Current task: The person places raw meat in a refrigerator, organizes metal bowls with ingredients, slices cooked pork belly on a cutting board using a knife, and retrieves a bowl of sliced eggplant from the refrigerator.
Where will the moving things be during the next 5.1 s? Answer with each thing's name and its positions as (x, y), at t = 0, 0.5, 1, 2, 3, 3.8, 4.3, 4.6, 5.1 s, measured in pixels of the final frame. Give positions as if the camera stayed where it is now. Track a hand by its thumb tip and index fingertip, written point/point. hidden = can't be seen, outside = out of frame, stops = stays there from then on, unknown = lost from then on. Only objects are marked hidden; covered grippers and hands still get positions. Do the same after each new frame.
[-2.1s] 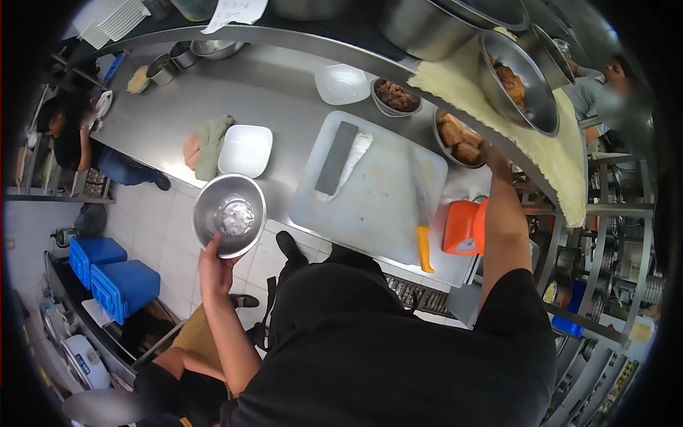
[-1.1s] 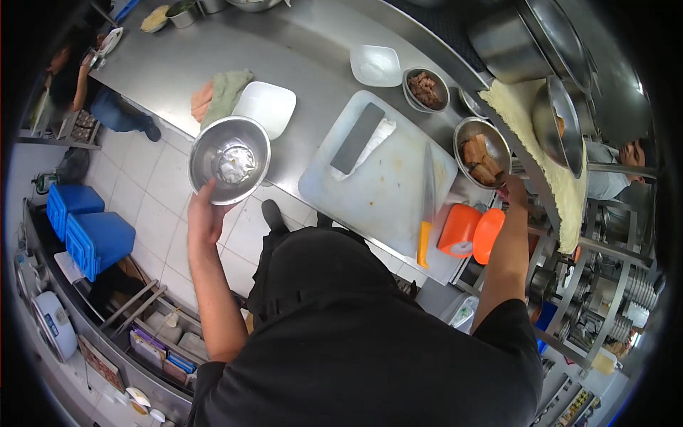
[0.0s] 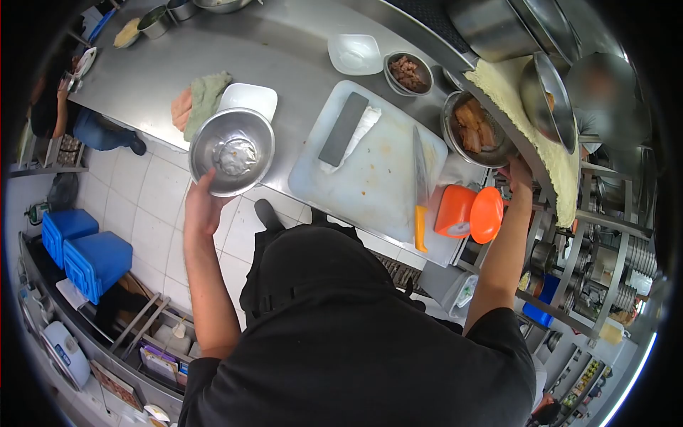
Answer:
shiny steel mixing bowl: (232, 152) (234, 155) (240, 153) (229, 170) (247, 131) (146, 69) stops
round metal strainer: (478, 129) (419, 151) (424, 153) (466, 125) stops
cooked pork belly pieces: (474, 126) (409, 153) (398, 166) (387, 172) stops
green cloth: (205, 101) (205, 101) (205, 101) (205, 101) (205, 101) (208, 99) (212, 97) (207, 84) (167, 111)
left hand: (212, 171)/(218, 164) (212, 172)/(220, 167) (219, 169)/(224, 163) (210, 189)/(215, 181) (213, 137)/(223, 139) (129, 90)/(138, 90) (194, 117)/(196, 93) (183, 98)/(181, 86) (138, 146)/(133, 115)
right hand: (509, 151)/(513, 145) (456, 175)/(460, 169) (462, 183)/(465, 175) (487, 132)/(496, 138) (396, 81)/(399, 70) (168, 150)/(169, 125) (179, 159)/(183, 135) (182, 162)/(189, 140) (142, 116)/(151, 107)

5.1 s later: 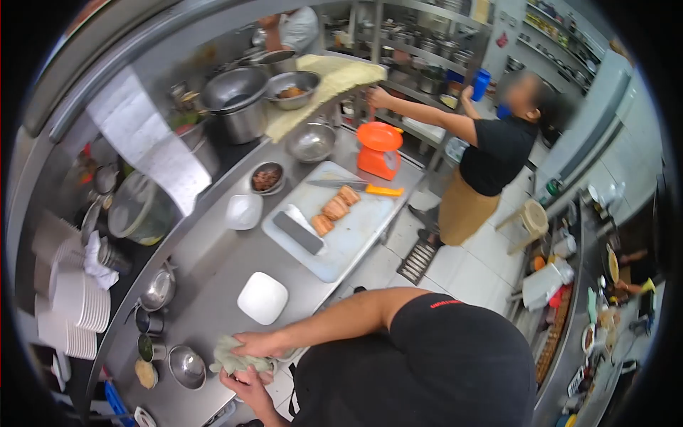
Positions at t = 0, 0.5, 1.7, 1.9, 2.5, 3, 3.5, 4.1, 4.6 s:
green cloth: (235, 355) (226, 362) (228, 346) (227, 345) (225, 344) stops
left hand: (250, 366)/(225, 362) (224, 364)/(214, 363) (237, 346)/(231, 352) (235, 343)/(230, 350) stops
right hand: (230, 354)/(226, 351) (228, 355)/(227, 374) (267, 376)/(259, 372) (267, 371)/(260, 368) (268, 365)/(264, 363) (269, 365)/(265, 363) stops

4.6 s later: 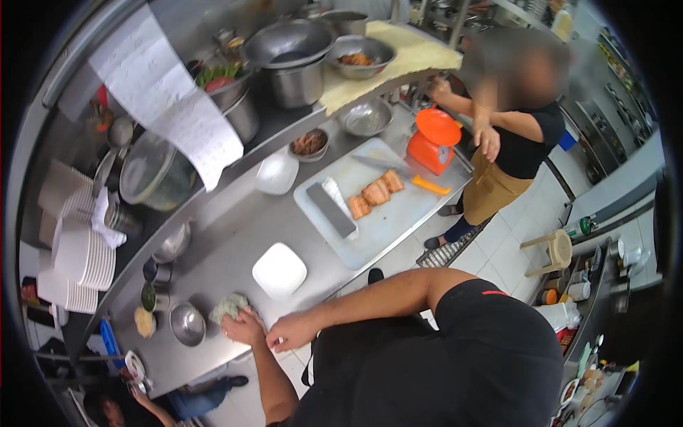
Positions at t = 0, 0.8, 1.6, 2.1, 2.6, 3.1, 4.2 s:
left hand: (239, 311)/(232, 317) (320, 323)/(296, 331) (359, 341)/(344, 341) (327, 350)/(320, 349) (336, 357)/(337, 359) (347, 336)/(341, 337) (508, 245)/(502, 246)
right hand: (278, 352)/(274, 349) (384, 244)/(373, 240) (369, 212)/(356, 205) (332, 244)/(319, 237) (330, 270)/(316, 263) (441, 267)/(434, 257) (598, 248)/(602, 241)

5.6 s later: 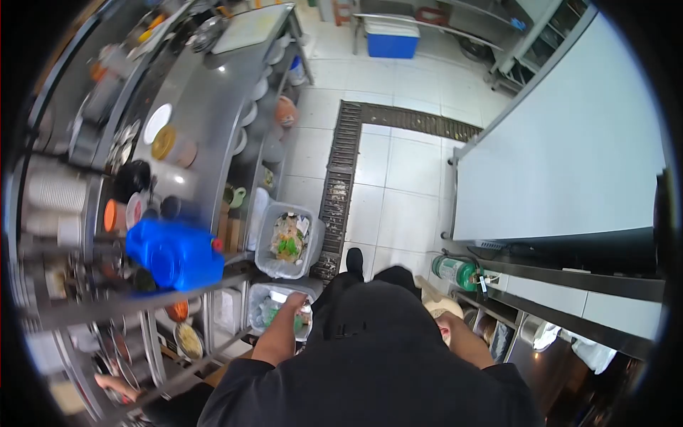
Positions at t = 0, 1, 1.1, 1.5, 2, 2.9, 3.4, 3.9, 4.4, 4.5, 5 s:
medium steel bowl: hidden outside outside outside outside outside outside outside (499, 44) (516, 56) (547, 75)
left hand: (307, 294)/(307, 298) (370, 109)/(369, 115) (375, 99)/(373, 105) (405, 26)/(401, 30) outside outside outside outside (509, 42)/(507, 44) (525, 52)/(523, 54) (550, 66)/(551, 70)
right hand: (434, 312)/(435, 316) (471, 102)/(470, 106) (470, 123)/(471, 125) (481, 113)/(478, 115) (498, 29)/(497, 31) outside outside outside outside (519, 0)/outside unknown

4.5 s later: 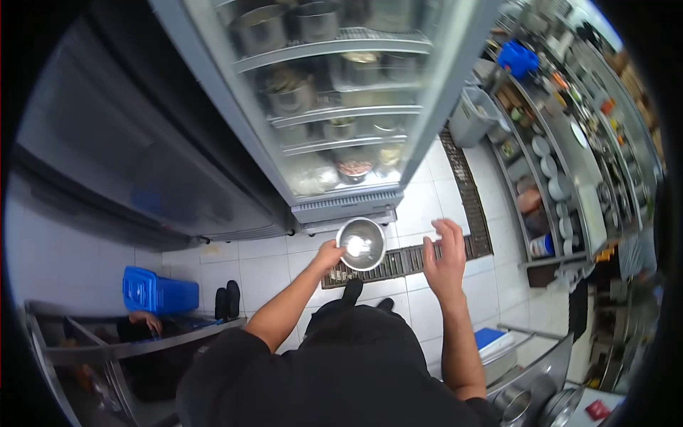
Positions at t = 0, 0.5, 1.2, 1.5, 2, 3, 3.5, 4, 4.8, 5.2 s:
medium steel bowl: (361, 243) (286, 249) (240, 237) (251, 241) (275, 210) (268, 194) (269, 185) (286, 156) (293, 136) (290, 139)
glass refrigerator door: (336, 85) (336, 85) (349, 82) (422, 140) (484, 198) (402, 125) stops
handful of sliced eggplant: hidden hidden hidden hidden hidden hidden hidden (289, 87) (282, 84) (271, 123)
left hand: (347, 249)/(349, 249) (276, 264)/(274, 261) (225, 250)/(225, 246) (235, 253)/(236, 248) (251, 218)/(257, 207) (248, 206)/(248, 196) (247, 198)/(249, 186) (261, 167)/(264, 152) (269, 146)/(274, 140) (271, 146)/(273, 135)
right hand: (431, 240)/(437, 224) (185, 67)/(166, 66) (165, 65)/(171, 57) (130, 285)/(95, 228) outside/(535, 413) (263, 87)/(268, 67) (271, 95)/(277, 76) (278, 93)/(282, 79) (264, 79)/(271, 76) (267, 134)/(269, 116)

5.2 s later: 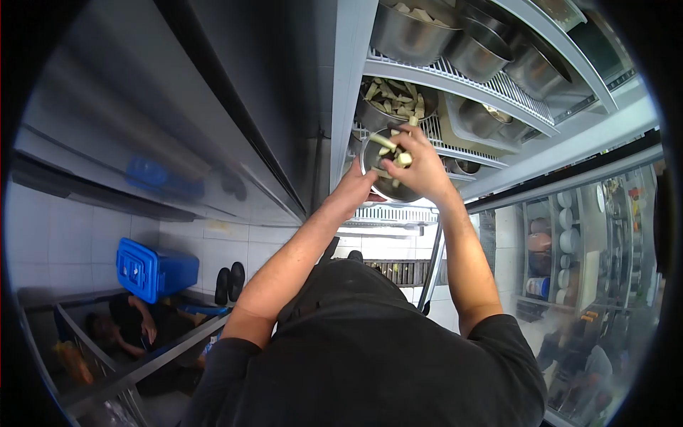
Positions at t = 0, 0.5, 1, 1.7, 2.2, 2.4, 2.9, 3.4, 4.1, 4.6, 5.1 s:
medium steel bowl: (393, 167) (389, 173) (382, 176) (382, 181) (382, 178) (385, 176) (385, 173) (389, 180) (381, 175) (382, 187) (372, 226)
glass refrigerator door: (555, 272) (555, 272) (555, 272) (555, 272) (555, 272) (555, 272) (555, 272) (555, 272) (555, 272) (555, 272) (525, 229)
handful of sliced eggplant: (395, 153) (387, 177) (379, 180) (380, 184) (380, 182) (382, 182) (385, 187) (387, 192) (381, 188) (378, 199) (365, 229)
handful of sliced eggplant: hidden hidden hidden hidden (390, 100) (404, 102) (386, 153) (383, 172) (375, 169) (375, 182) (371, 218)
eggplant slice: hidden hidden hidden hidden hidden hidden hidden hidden (404, 97) (391, 181) (379, 227)
left hand: (378, 173)/(375, 155) (368, 186)/(368, 168) (363, 190)/(361, 170) (363, 196)/(362, 177) (362, 193)/(363, 178) (366, 194)/(366, 178) (368, 188)/(370, 170) (367, 195)/(368, 174) (360, 193)/(362, 176) (358, 197)/(363, 182) (355, 222)/(368, 215)
right hand: (388, 165)/(392, 142) (398, 104)/(400, 91) (385, 110)/(385, 82) (391, 107)/(390, 90) (389, 111)/(385, 93) (395, 101)/(397, 90) (391, 161)/(383, 139) (388, 115)/(392, 101) (395, 89)/(399, 80) (416, 172)/(421, 164) (479, 313)/(490, 309)

